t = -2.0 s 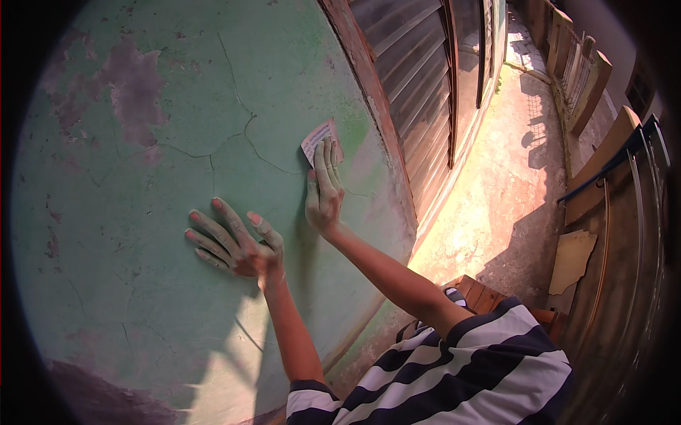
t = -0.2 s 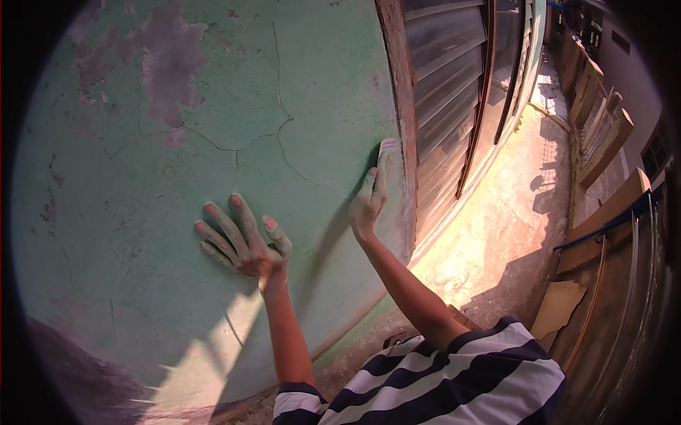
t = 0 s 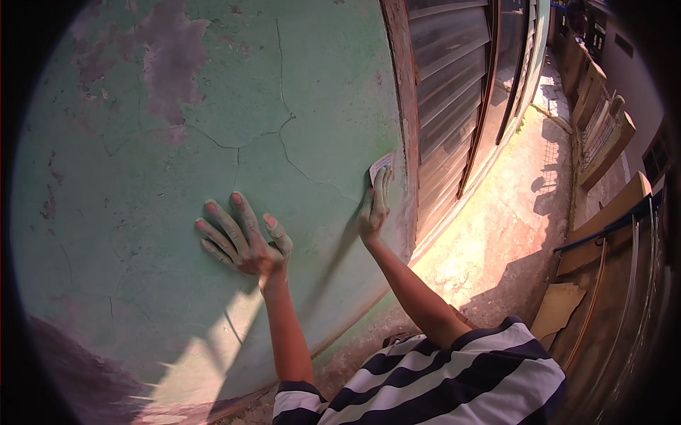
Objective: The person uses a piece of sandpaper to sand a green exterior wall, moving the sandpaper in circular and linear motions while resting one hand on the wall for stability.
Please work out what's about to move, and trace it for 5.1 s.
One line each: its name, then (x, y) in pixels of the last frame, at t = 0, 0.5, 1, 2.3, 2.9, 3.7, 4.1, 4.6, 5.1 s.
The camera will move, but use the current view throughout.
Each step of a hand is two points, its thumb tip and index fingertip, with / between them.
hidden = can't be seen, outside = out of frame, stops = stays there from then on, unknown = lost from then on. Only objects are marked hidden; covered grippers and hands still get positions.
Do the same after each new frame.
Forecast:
sandpaper sheet with blue print: (382, 170) (385, 129) (392, 117) (365, 76) (350, 2) (362, 80) (367, 64) (363, 196) (312, 224)
right hand: (371, 190)/(380, 169) (375, 157)/(387, 132) (381, 144)/(393, 119) (363, 108)/(366, 79) (349, 39)/(349, 8) (365, 109)/(363, 79) (366, 97)/(366, 68) (362, 211)/(358, 192) (323, 236)/(306, 219)

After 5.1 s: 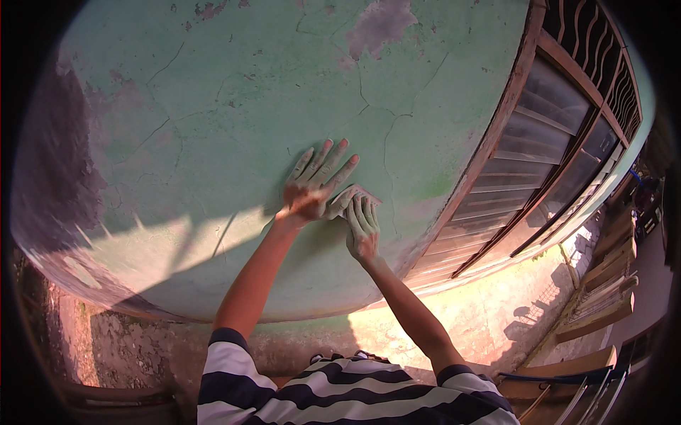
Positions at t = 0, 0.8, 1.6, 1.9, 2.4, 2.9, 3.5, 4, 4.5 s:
sandpaper sheet with blue print: (356, 202) (363, 190) (430, 165) (423, 203) (426, 201) (424, 192) (433, 151) (438, 154) (430, 158)
left hand: (348, 188)/(356, 159) (351, 200)/(372, 185) (435, 181)/(442, 160) (425, 211)/(433, 193) (431, 211)/(435, 192) (430, 203)/(432, 185) (445, 173)/(445, 152) (448, 172)/(447, 151) (442, 177)/(438, 155)
right hand: (352, 219)/(351, 197) (458, 106)/(450, 117) (487, 71)/(493, 87) (484, 82)/(492, 94) (483, 82)/(488, 93) (482, 81)/(489, 92) (489, 80)/(495, 92) stops

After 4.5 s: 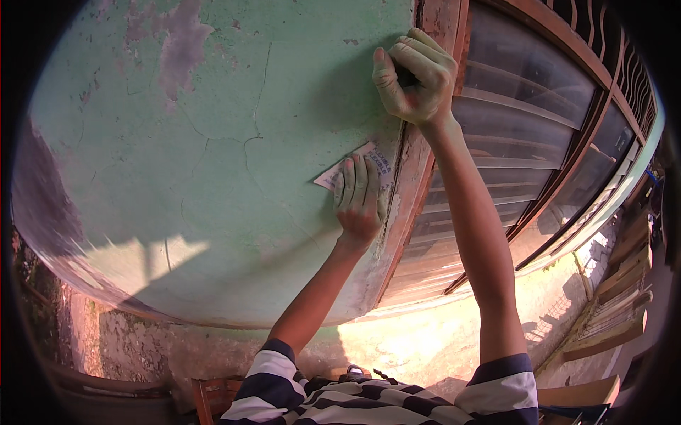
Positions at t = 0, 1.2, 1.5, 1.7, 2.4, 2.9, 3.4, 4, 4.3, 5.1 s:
sandpaper sheet with blue print: (355, 171) (349, 186) (351, 215) (338, 178) (365, 224) (363, 218) (350, 219) (343, 231) (349, 194) (366, 221)
left hand: (373, 193)/(367, 166) (369, 207)/(356, 182) (367, 224)/(356, 202) (362, 199)/(347, 173) (375, 228)/(373, 208) (376, 222)/(373, 203) (365, 229)/(359, 208) (355, 237)/(350, 218) (364, 207)/(360, 182) (379, 227)/(379, 207)
right hand: (379, 50)/(393, 65) (382, 47)/(405, 68) (379, 49)/(400, 68) (387, 48)/(406, 68) (383, 44)/(402, 64) (381, 46)/(403, 67) (385, 43)/(403, 63) (382, 43)/(404, 66) (388, 46)/(408, 68) (378, 50)/(398, 68)

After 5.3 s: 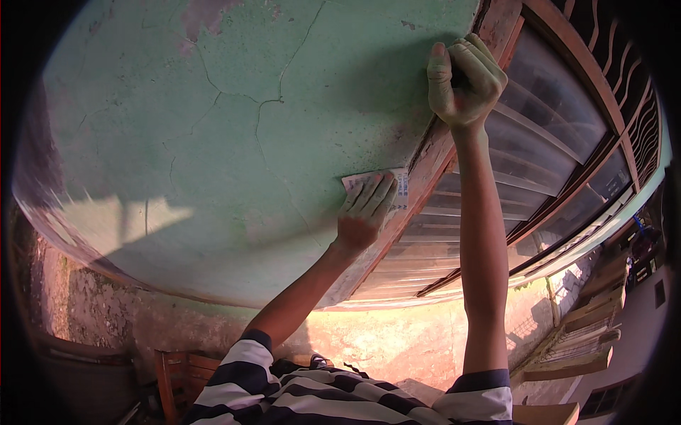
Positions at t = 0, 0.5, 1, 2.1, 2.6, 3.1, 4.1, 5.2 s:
sandpaper sheet with blue print: (377, 189) (368, 208) (353, 214) (352, 223) (353, 222) (358, 234) (361, 204) (302, 216)
left hand: (384, 205)/(390, 182) (371, 223)/(380, 203) (359, 224)/(367, 204) (357, 230)/(366, 212) (356, 230)/(366, 212) (357, 243)/(370, 226) (363, 221)/(374, 200) (324, 226)/(310, 205)
right hand: (431, 45)/(445, 68) (424, 40)/(441, 66) (423, 39)/(435, 63) (422, 37)/(436, 62) (426, 38)/(442, 65) (431, 37)/(445, 64) (433, 37)/(445, 61) (448, 40)/(456, 67)

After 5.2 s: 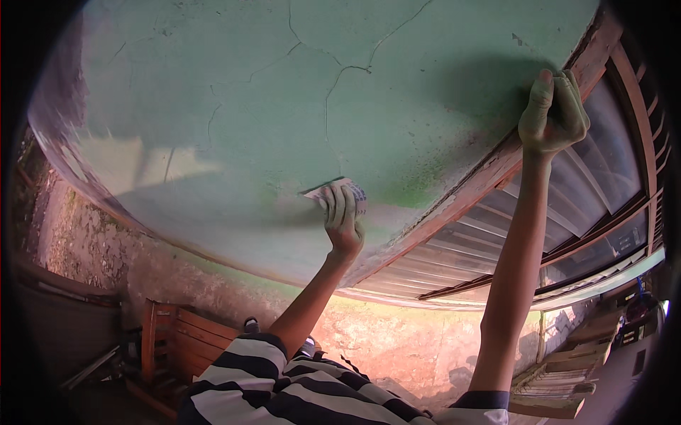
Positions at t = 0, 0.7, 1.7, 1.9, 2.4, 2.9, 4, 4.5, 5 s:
sandpaper sheet with blue print: (335, 195) (251, 164) (273, 143) (281, 196) (275, 209) (283, 198) (276, 190) (279, 206) (280, 209)
left hand: (356, 210)/(347, 187) (280, 175)/(260, 157) (281, 162)/(286, 138) (284, 203)/(293, 189) (282, 211)/(288, 200) (289, 204)/(296, 190) (281, 198)/(288, 183) (282, 211)/(290, 199) (284, 214)/(292, 203)
right hand: (540, 65)/(539, 92) (546, 65)/(540, 84) (371, 240)/(359, 253) (357, 229)/(346, 241) (355, 252)/(349, 255) (381, 248)/(370, 250) (335, 233)/(332, 234) stops

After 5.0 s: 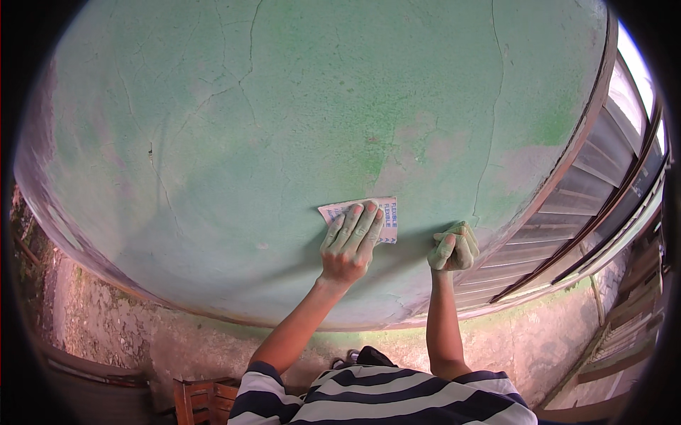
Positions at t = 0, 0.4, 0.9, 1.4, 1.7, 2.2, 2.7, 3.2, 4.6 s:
sandpaper sheet with blue print: (361, 219) (340, 181) (339, 133) (364, 132) (359, 212) (360, 220) (350, 218) (371, 185) (381, 102)
left hand: (368, 224)/(379, 205) (356, 200)/(357, 172) (362, 173)/(356, 135) (375, 166)/(387, 135) (363, 219)/(375, 198) (368, 226)/(381, 206) (355, 225)/(366, 202) (378, 191)/(387, 163) (395, 135)/(413, 98)
right hand: (453, 230)/(444, 236) (461, 217)/(467, 194) (451, 207)/(462, 184) (451, 219)/(450, 219) (448, 197)/(454, 220) (452, 199)/(448, 221) (453, 197)/(448, 221) (452, 197)/(456, 223) (461, 197)/(463, 222)

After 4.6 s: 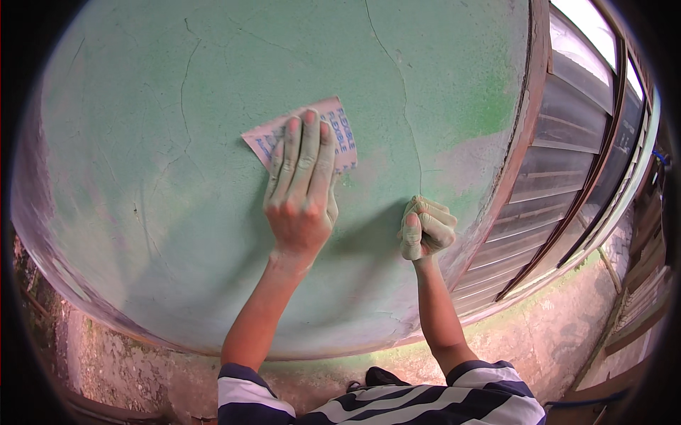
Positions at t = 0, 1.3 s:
sandpaper sheet with blue print: (303, 139) (448, 87)
left hand: (324, 166)/(330, 128) (460, 120)/(463, 85)
right hand: (408, 207)/(419, 230) (490, 214)/(490, 232)

